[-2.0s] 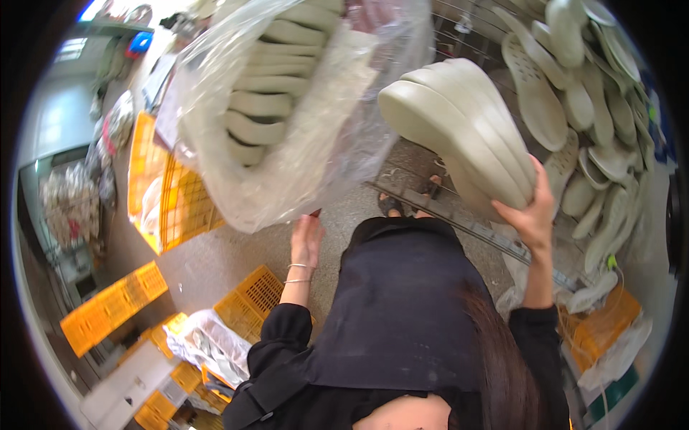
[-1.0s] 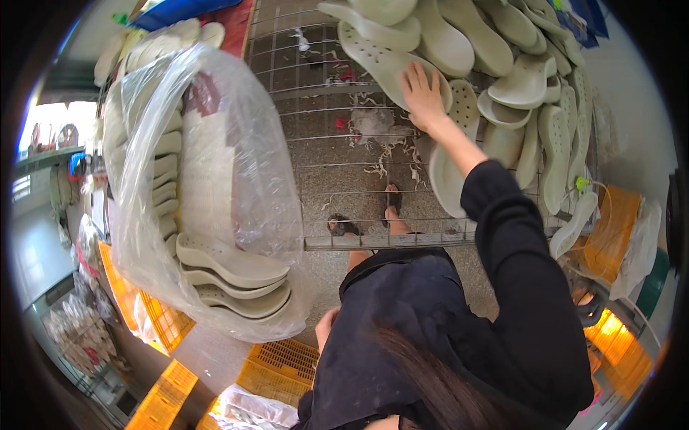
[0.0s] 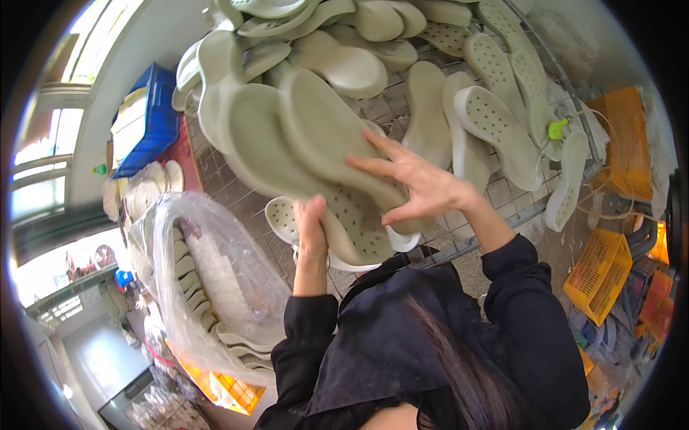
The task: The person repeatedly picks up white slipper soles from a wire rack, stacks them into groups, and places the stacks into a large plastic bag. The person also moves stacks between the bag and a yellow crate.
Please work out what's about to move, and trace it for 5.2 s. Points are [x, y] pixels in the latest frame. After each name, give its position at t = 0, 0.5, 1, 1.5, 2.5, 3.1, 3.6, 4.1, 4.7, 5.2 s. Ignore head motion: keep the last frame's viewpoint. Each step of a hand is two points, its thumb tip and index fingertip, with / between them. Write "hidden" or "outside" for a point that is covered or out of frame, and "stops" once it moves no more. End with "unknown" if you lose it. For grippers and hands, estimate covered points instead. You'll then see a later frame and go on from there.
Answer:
stack of white slipper soles: [296, 172] [328, 225] [334, 235] [328, 249] [340, 249] [290, 291] [309, 282] [304, 272] [289, 278] [239, 312]
white slipper sole: [339, 145] [347, 206] stops
white slipper sole: [465, 134] [465, 134] [470, 130] [483, 139] stops
left hand: [317, 201]/[325, 178] [320, 223]/[321, 213] [321, 235]/[325, 224] [314, 255]/[323, 247] [307, 254]/[327, 257] [311, 285]/[331, 279] [298, 291]/[320, 286] [297, 286]/[321, 278] [291, 292]/[285, 280] [245, 315]/[241, 310]
right hand: [381, 215]/[353, 157] [448, 157]/[467, 128] [462, 176]/[469, 135] [424, 154]/[431, 138] [498, 42]/[500, 40] [518, 43]/[518, 38] [509, 43]/[515, 31] [514, 32]/[515, 25] [322, 275]/[322, 261] [236, 285]/[248, 275]

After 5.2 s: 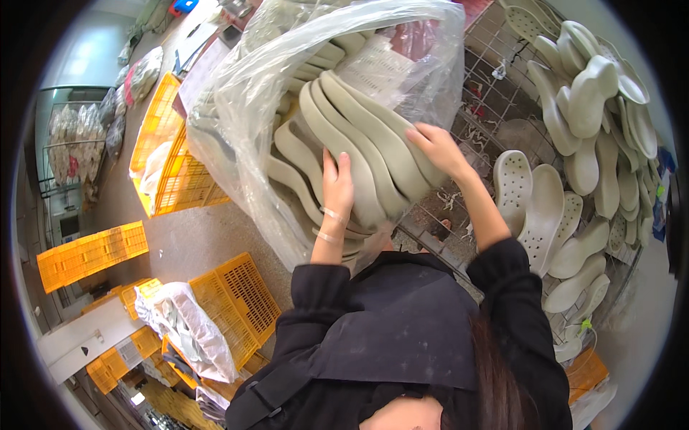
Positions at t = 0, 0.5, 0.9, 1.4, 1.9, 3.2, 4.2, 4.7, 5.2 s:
white slipper sole: [512, 191] [512, 191] [512, 191] [512, 191] [512, 191] [498, 193] hidden hidden hidden
white slipper sole: [566, 220] [566, 220] [566, 220] [566, 220] [566, 220] [566, 220] [566, 220] [535, 223] [473, 250]
white slipper sole: [541, 215] [541, 215] [541, 215] [541, 215] [541, 215] [541, 215] [509, 229] [491, 220] hidden
white slipper sole: hidden [463, 114] [577, 341] [575, 347] stops
white slipper sole: hidden hidden hidden hidden [614, 201] [383, 129] stops
stack of white slipper soles: hidden hidden hidden hidden hidden hidden [496, 221] [476, 213] [476, 253]
left hand: [354, 156]/[338, 142] [385, 161]/[379, 141] [505, 228]/[511, 214] [482, 144]/[483, 133] [375, 188]/[384, 146] [455, 171]/[464, 182] [499, 202]/[495, 210] [478, 196]/[472, 203] [471, 211]/[473, 229]
right hand: [406, 131]/[416, 139] [492, 166]/[492, 164] [579, 348]/[574, 355] [607, 256]/[611, 259] [618, 237]/[611, 222] [486, 215]/[499, 202] [531, 264]/[540, 265] [519, 244]/[524, 244] [568, 238]/[569, 254]

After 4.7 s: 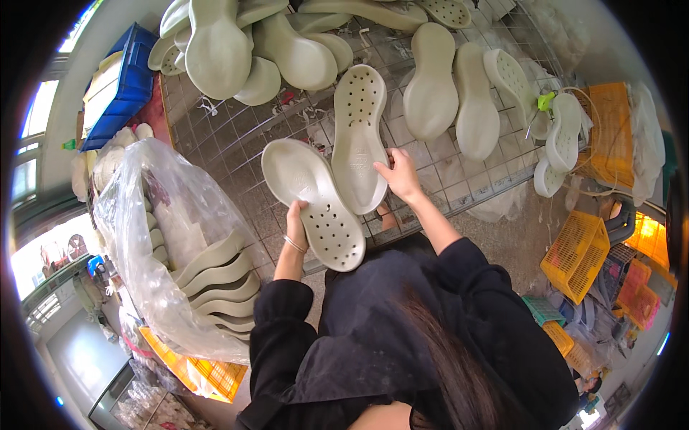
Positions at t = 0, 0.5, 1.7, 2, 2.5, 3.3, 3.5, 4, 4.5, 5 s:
large clear plastic bag: [178, 249] [178, 249] [178, 249] [185, 266] [166, 252] [182, 239] [186, 245] stops
white slipper sole: [360, 138] [329, 242] hidden hidden hidden hidden hidden hidden hidden hidden
white slipper sole: [431, 82] [428, 80] [307, 176] hidden hidden hidden hidden hidden hidden hidden
stack of white slipper soles: [315, 204] [339, 236] [289, 197] [268, 188] [171, 248] [204, 234] stops
stack of white slipper soles: hidden hidden hidden hidden hidden hidden hidden [269, 186] [270, 186] [288, 181]
left hand: [296, 198]/[310, 198] [289, 229]/[322, 220] [279, 229]/[274, 210] [176, 285]/[152, 289] [189, 221]/[182, 201] [243, 244]/[218, 212] [236, 226]/[212, 204] [257, 218]/[291, 189] [242, 217]/[268, 182] [265, 197]/[287, 186]
right hand: [375, 166]/[384, 155] [417, 84]/[444, 86] [314, 230]/[319, 175] [340, 214]/[318, 152] [208, 243]/[176, 232] [265, 156]/[272, 159] [267, 76]/[285, 65] [274, 116]/[266, 70] [294, 84]/[318, 77] [324, 239]/[306, 223]

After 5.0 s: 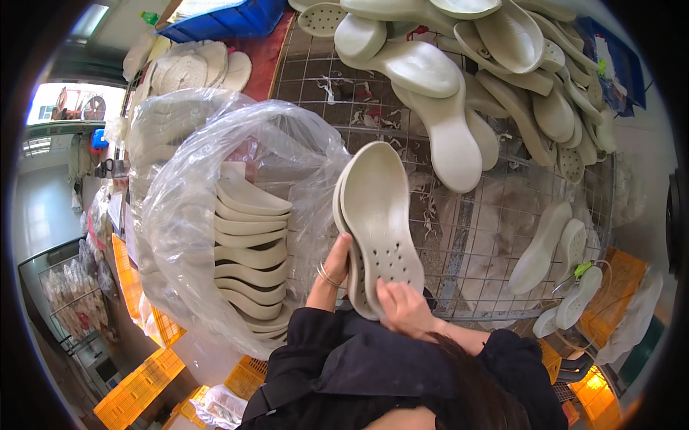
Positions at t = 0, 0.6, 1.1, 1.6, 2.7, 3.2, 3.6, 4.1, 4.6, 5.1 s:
large clear plastic bag: [231, 215] [231, 215] [231, 215] [231, 215] [231, 215] [190, 200] [227, 186] [241, 195] [220, 188] [220, 188]
stack of white slipper soles: [377, 231] [345, 247] [374, 240] [353, 239] [360, 227] [289, 183] [248, 160] [237, 145] stops
white slipper sole: [409, 67] [400, 80] [475, 221] [475, 221] [475, 221] [475, 221] [475, 221] [475, 221] [475, 221] [494, 203]
white slipper sole: hidden hidden outside [346, 103] [346, 103] [346, 103] [346, 103] [379, 124] [401, 93] [444, 252]
left hand: [345, 230]/[362, 224] [322, 255]/[341, 248] [361, 240]/[350, 230] [338, 244]/[341, 235] [332, 276]/[316, 248] [168, 127]/[172, 120] [299, 207]/[303, 181] [190, 209]/[188, 196] [386, 166]/[368, 97] [447, 248]/[444, 245]
right hand: [384, 304]/[380, 286] [465, 52]/[439, 40] [449, 17]/[448, 16] [514, 88]/[499, 71] [327, 246]/[357, 191] [258, 184]/[239, 115] [259, 161]/[250, 136] [375, 102]/[384, 78] [441, 109]/[435, 83] [479, 224]/[474, 192]

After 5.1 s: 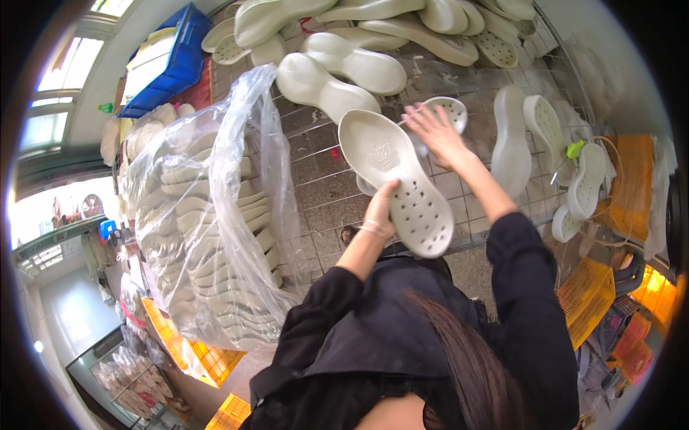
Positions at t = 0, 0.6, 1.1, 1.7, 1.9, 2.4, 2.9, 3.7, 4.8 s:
large clear plastic bag: [210, 220] [210, 220] [210, 220] [210, 220] [210, 220] [223, 242] [224, 249] [216, 235] [216, 235]
white slipper sole: [510, 140] [512, 135] [395, 204] hidden hidden hidden hidden hidden hidden
stack of white slipper soles: hidden [351, 218] [371, 206] [323, 218] [324, 206] [275, 253] [193, 308] hidden hidden
white slipper sole: [323, 88] [323, 88] [323, 88] [323, 88] [323, 88] [323, 88] [323, 88] [353, 165] hidden
white slipper sole: [355, 62] [355, 62] [355, 62] [355, 62] [355, 62] [355, 62] [355, 62] [339, 59] [397, 130]
left hand: [397, 176]/[401, 178] [323, 225]/[344, 218] [365, 225]/[316, 188] [330, 256]/[320, 241] [316, 259]/[280, 242] [200, 315]/[202, 303] [196, 340]/[196, 331] [349, 161]/[359, 159] [325, 181]/[315, 177]
right hand: [433, 147]/[407, 118] [491, 169]/[511, 151] [405, 159]/[409, 141] [353, 236]/[358, 214] [350, 271]/[355, 219] [340, 272]/[301, 206] [217, 339]/[205, 332] [374, 92]/[367, 50] [336, 24]/[334, 14]

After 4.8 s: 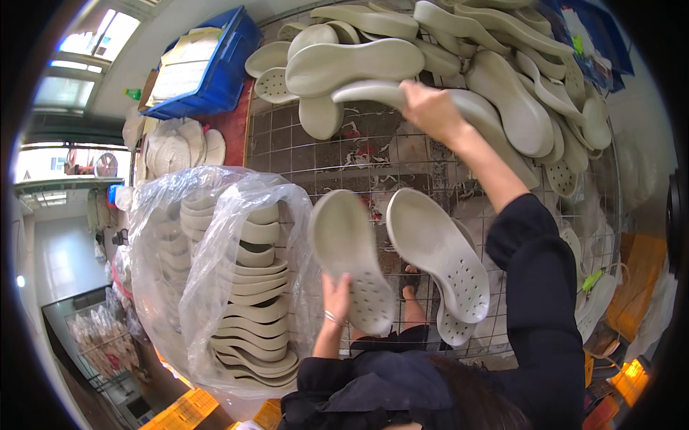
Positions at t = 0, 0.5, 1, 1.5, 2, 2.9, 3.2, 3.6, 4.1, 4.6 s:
stack of white slipper soles: [350, 260] [360, 278] [358, 294] [316, 301] [325, 289] [324, 293] [341, 310] [345, 316] stops
white slipper sole: [353, 64] [337, 65] [370, 173] [396, 282] stops
white slipper sole: hidden hidden [352, 69] [419, 141] stops
left hand: [350, 273]/[341, 261] [333, 277]/[352, 272] [313, 293]/[335, 278] [300, 307]/[287, 281] [334, 302]/[288, 292] [311, 301]/[278, 294] [328, 336]/[307, 305] [338, 337]/[322, 311] [334, 328]/[328, 308] [330, 326]/[329, 310]
right hand: [407, 102]/[408, 89] [369, 89]/[352, 42] [343, 65]/[355, 63] [359, 79]/[357, 66] [341, 26]/[339, 17] [365, 305]/[370, 286] [389, 331]/[381, 303] [384, 326]/[388, 305] [336, 335]/[341, 314] [350, 331]/[357, 328]

